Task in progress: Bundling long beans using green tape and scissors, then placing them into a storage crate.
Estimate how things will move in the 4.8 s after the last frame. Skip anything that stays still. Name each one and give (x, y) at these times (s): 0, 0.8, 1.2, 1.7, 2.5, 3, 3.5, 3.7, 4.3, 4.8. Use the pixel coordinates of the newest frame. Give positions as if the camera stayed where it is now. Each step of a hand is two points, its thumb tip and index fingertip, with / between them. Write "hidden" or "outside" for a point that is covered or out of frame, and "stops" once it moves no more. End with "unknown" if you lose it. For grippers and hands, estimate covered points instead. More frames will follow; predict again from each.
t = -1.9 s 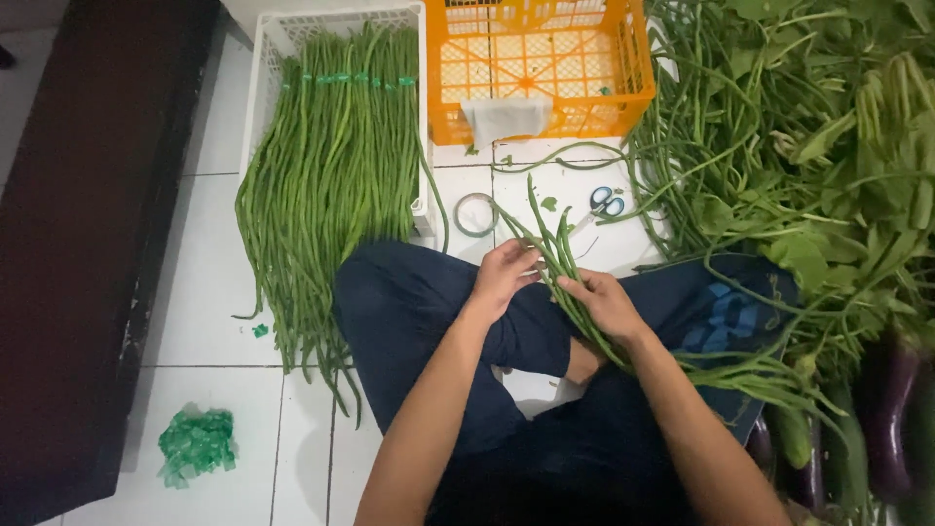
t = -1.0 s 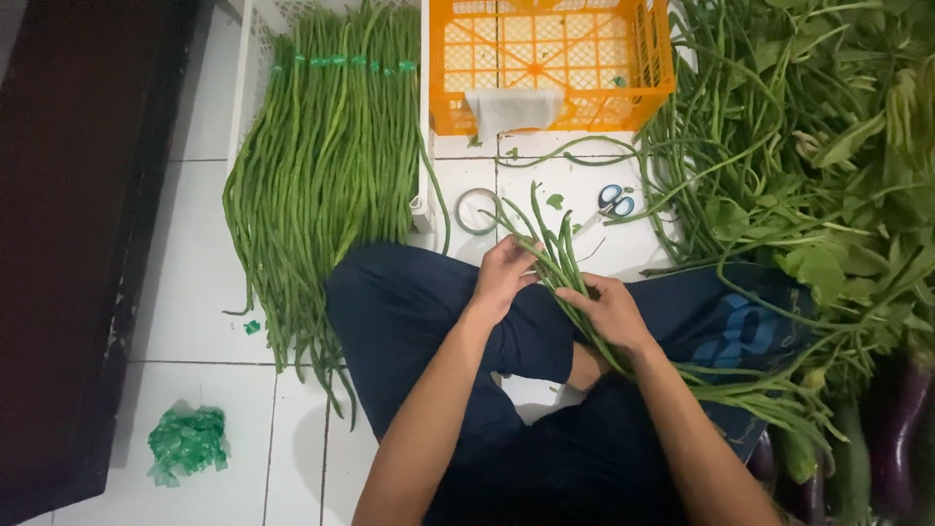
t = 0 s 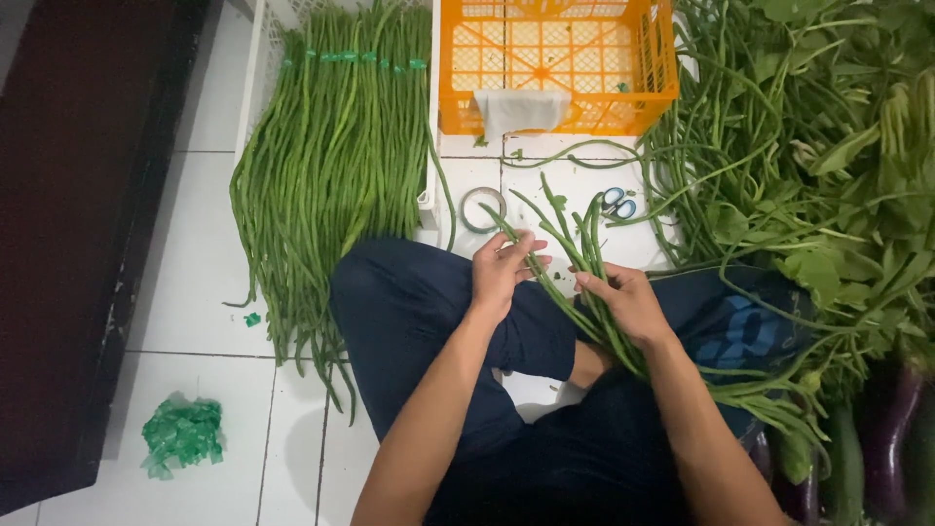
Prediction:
bunch of long beans: (614, 339) (613, 339) (599, 342) (604, 345) (609, 342) (612, 341) (607, 342) (608, 341) (603, 343) (644, 352)
left hand: (528, 237)/(528, 233) (531, 232)/(539, 231) (524, 231)/(532, 226) (523, 231)/(530, 226) (528, 228)/(541, 222) (529, 232)/(541, 234) (551, 240)/(552, 239) (549, 239)/(549, 240) (553, 238)/(548, 235) (555, 231)/(566, 232)
right hand: (580, 276)/(580, 289) (575, 283)/(572, 288) (558, 289)/(555, 297) (568, 282)/(565, 297) (581, 281)/(570, 282) (579, 280)/(569, 282) (563, 274)/(570, 293) (561, 268)/(570, 289) (558, 270)/(557, 282) (539, 281)/(546, 276)

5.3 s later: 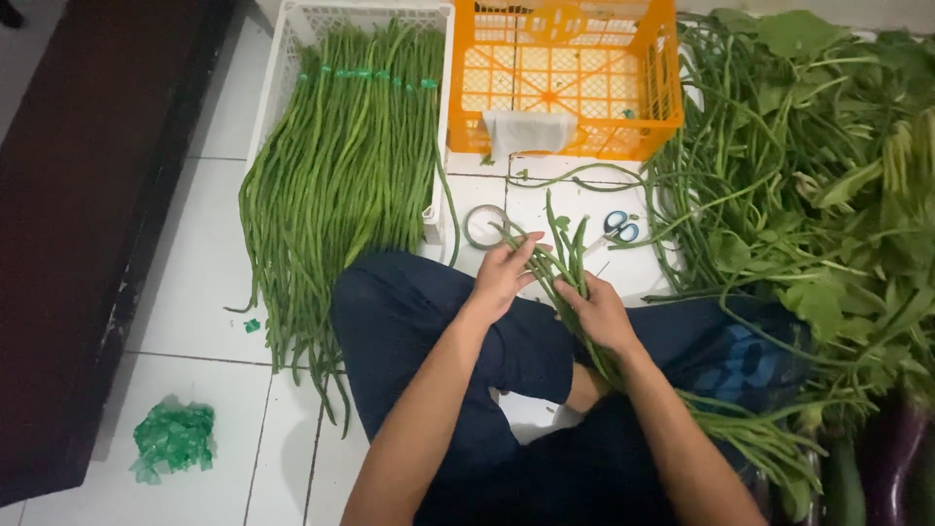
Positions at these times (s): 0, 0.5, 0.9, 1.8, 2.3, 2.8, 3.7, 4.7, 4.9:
left hand: (532, 240)/(542, 234) (519, 229)/(533, 223) (512, 230)/(534, 223) (528, 239)/(540, 238) (526, 241)/(533, 235) (536, 249)/(549, 243) (515, 236)/(522, 249) (532, 241)/(534, 246) (527, 239)/(534, 243)
right hand: (559, 287)/(557, 291) (560, 285)/(555, 290) (560, 289)/(555, 297) (557, 281)/(557, 296) (571, 283)/(585, 288) (555, 286)/(578, 287) (557, 286)/(561, 310) (566, 284)/(561, 296) (566, 283)/(563, 284)

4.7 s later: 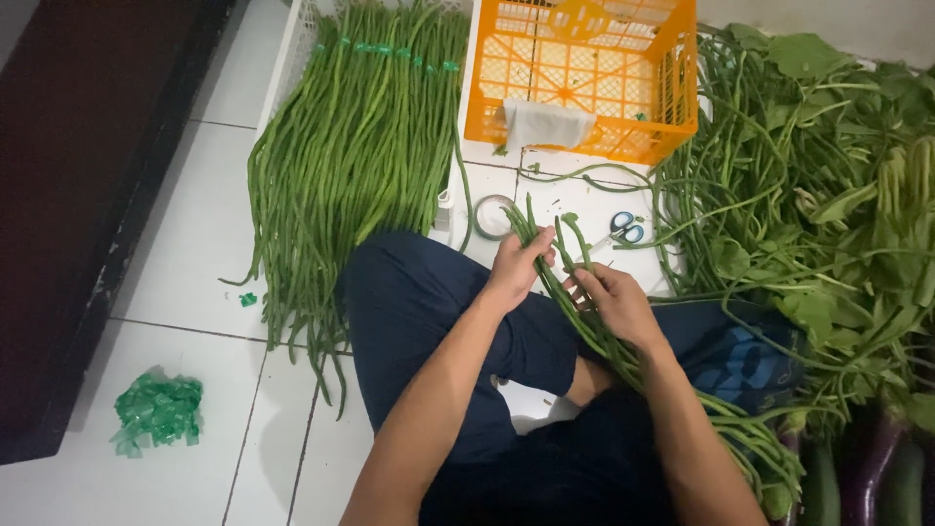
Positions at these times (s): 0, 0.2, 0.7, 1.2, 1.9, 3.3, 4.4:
left hand: (552, 228)/(552, 234) (547, 226)/(552, 231) (564, 237)/(564, 242) (556, 230)/(563, 230) (535, 224)/(530, 233) (574, 239)/(588, 232) (565, 248)/(571, 242)
right hand: (581, 274)/(573, 286) (581, 273)/(577, 275) (581, 257)/(573, 259) (562, 251)/(563, 254) (543, 337)/(557, 327) (576, 286)/(580, 282) (584, 277)/(583, 271)

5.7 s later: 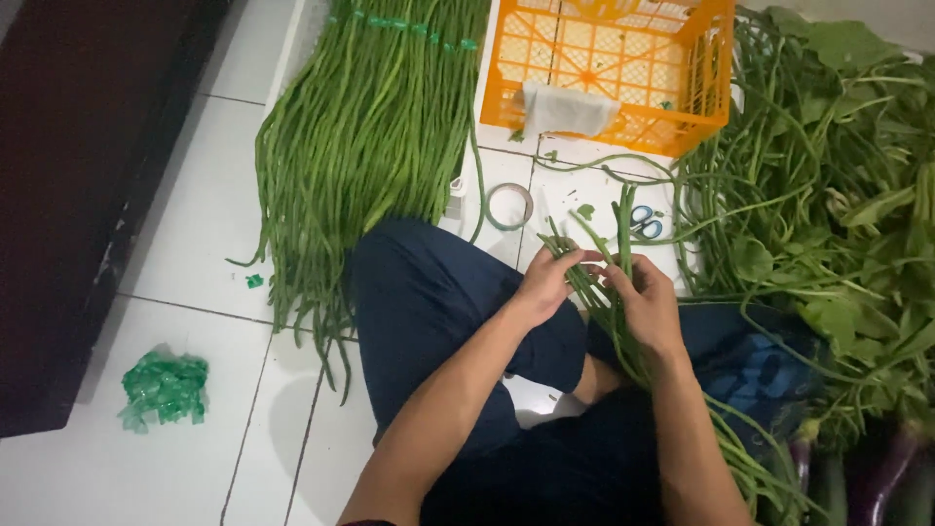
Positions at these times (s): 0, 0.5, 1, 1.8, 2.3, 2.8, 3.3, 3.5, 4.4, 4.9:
bunch of long beans: (631, 359) (628, 361) (629, 357) (629, 362) (631, 366) (627, 373) (647, 387) (646, 390) (679, 411) (663, 389)
left hand: (579, 250)/(578, 250) (570, 239)/(580, 246) (574, 237)/(581, 241) (559, 241)/(568, 241) (571, 229)/(567, 245) (574, 232)/(565, 256) (563, 231)/(544, 264) (571, 245)/(550, 268) (598, 266)/(586, 294) (533, 222)/(549, 267)
right hand: (608, 269)/(605, 266) (593, 279)/(594, 267) (591, 274)/(597, 267) (586, 284)/(588, 265) (574, 282)/(580, 264) (573, 286)/(561, 303) (589, 384)/(627, 392) (654, 424)/(672, 440) (757, 499)/(766, 502) (653, 382)/(681, 328)

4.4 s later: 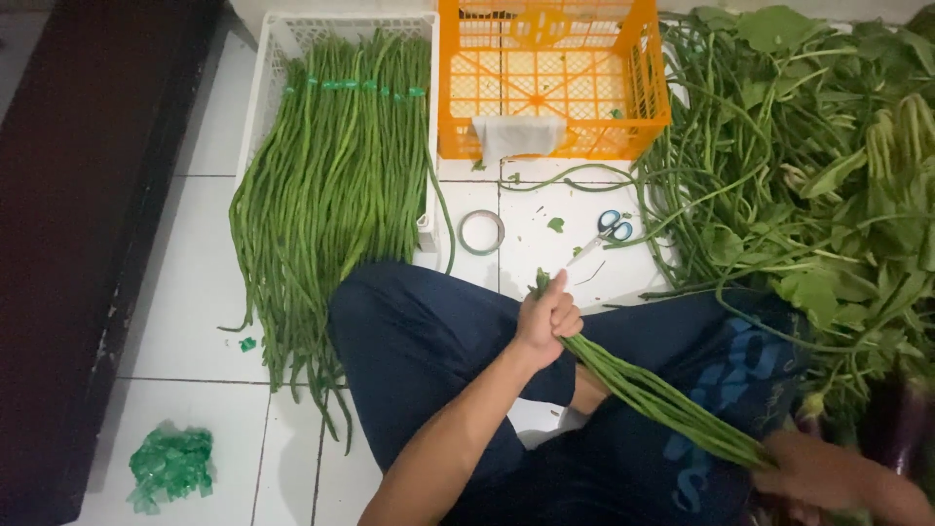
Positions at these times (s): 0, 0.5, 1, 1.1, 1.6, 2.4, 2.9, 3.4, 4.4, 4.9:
bunch of long beans: (665, 405) (638, 386) (638, 388) (640, 387) (636, 392) (627, 397) (623, 401) (629, 412) (726, 456) (683, 397)
left hand: (558, 273)/(550, 303) (490, 241)/(511, 282) (497, 241)/(516, 284) (502, 242)/(516, 285) (515, 243)/(518, 282) (515, 249)/(514, 282) (521, 245)/(523, 285) (520, 255)/(530, 292) (614, 327)/(608, 367) (552, 277)/(556, 314)
right hand: (764, 482)/(774, 485) (630, 380)/(654, 321) (542, 342)/(556, 329) (542, 342)/(557, 335) (545, 341)/(565, 346) (547, 346)/(560, 355) (549, 353)/(565, 365) (579, 396)/(587, 399) (824, 514)/(819, 468) (719, 444)/(737, 425)

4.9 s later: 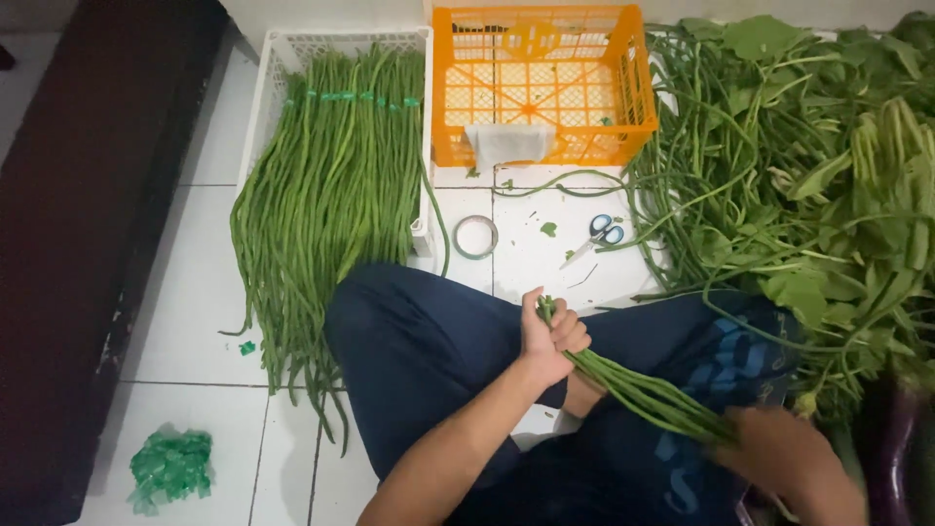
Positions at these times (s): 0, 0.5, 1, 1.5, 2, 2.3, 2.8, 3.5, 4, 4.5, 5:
bunch of long beans: (675, 409) (632, 399) (622, 402) (623, 400) (623, 400) (623, 398) (643, 392) (651, 400) (656, 396) (628, 389) (628, 389)
roll of green tape: (475, 235) (475, 235) (475, 235) (475, 235) (475, 235) (475, 235) (475, 235) (469, 242) (537, 255) (547, 253) (555, 261)
left hand: (544, 289)/(547, 325) (523, 277)/(529, 313) (528, 276)/(532, 315) (527, 274)/(532, 315) (523, 272)/(530, 312) (545, 272)/(529, 304) (554, 272)/(559, 288) (478, 264)/(473, 258) (540, 280)/(537, 274) (549, 282)/(552, 267) (561, 291)/(567, 269)
right hand: (714, 458)/(732, 439) (550, 365)/(564, 346) (556, 361)/(575, 359) (554, 359)/(577, 363) (548, 361)/(574, 371) (549, 355)/(570, 363) (542, 332)/(558, 313) (538, 317)/(555, 314) (528, 327)/(556, 301) (553, 282)/(562, 223) (573, 275)/(575, 237)

